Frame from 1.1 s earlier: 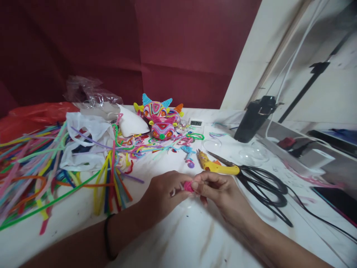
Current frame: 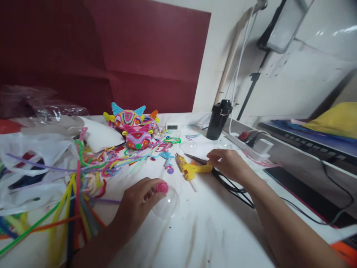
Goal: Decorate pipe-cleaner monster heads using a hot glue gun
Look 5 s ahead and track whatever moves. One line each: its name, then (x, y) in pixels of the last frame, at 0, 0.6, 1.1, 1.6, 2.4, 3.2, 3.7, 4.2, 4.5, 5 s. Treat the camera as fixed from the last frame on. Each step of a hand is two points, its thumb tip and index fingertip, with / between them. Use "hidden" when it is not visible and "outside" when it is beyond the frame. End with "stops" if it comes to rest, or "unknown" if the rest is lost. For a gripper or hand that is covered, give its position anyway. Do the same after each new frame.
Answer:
pink pipe-cleaner coil: (162, 188) (160, 185) (154, 180) (154, 177) (155, 179) stops
yellow hot glue gun: (190, 170) (186, 170) (199, 159) (198, 171) (189, 179) (188, 179) (188, 180) (190, 178) stops
left hand: (162, 191)/(164, 187) (161, 189)/(163, 184) (156, 182)/(157, 180) (155, 180)/(156, 178) (157, 182)/(158, 179) stops
right hand: (212, 160)/(207, 159) (197, 171)/(188, 164) (201, 169)/(197, 166) (207, 177)/(212, 192) (200, 185)/(208, 203) (199, 185)/(208, 202) (199, 186)/(208, 202) (201, 185)/(209, 202) (200, 184)/(208, 202) (201, 186)/(208, 205)

